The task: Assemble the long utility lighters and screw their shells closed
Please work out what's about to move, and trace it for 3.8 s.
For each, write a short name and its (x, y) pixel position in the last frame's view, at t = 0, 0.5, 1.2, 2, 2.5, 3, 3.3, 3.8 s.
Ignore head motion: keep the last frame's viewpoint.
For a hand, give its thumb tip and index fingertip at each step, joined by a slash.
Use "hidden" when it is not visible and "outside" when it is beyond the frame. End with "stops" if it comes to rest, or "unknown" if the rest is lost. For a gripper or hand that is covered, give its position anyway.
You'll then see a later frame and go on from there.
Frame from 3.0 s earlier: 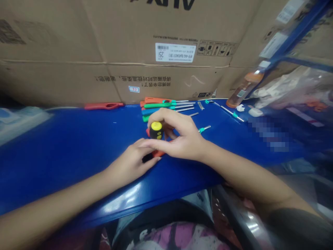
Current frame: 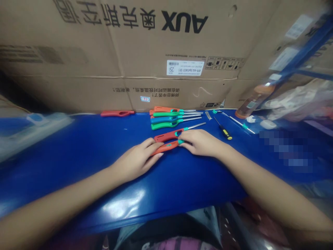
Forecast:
orange utility lighter: (166, 147) (174, 130) (168, 129) stops
red-orange utility lighter: (172, 135) (173, 125) (167, 124) stops
red lighter shell: (118, 113) (118, 113) (118, 113) (124, 112) (161, 155) (165, 153) (166, 154) (166, 151)
left hand: (161, 154)/(165, 146) (166, 133)/(167, 126) (155, 122)/(156, 116) (130, 118)/(126, 119) (166, 162)/(168, 155) (163, 157)/(164, 148) (163, 158)/(165, 147) (164, 157)/(164, 143)
right hand: (180, 144)/(180, 144) (190, 125)/(190, 121) (187, 126)/(184, 123) (181, 136)/(174, 133) (173, 160)/(174, 160) (180, 158)/(179, 157) (180, 160)/(179, 158) (180, 145)/(182, 146)

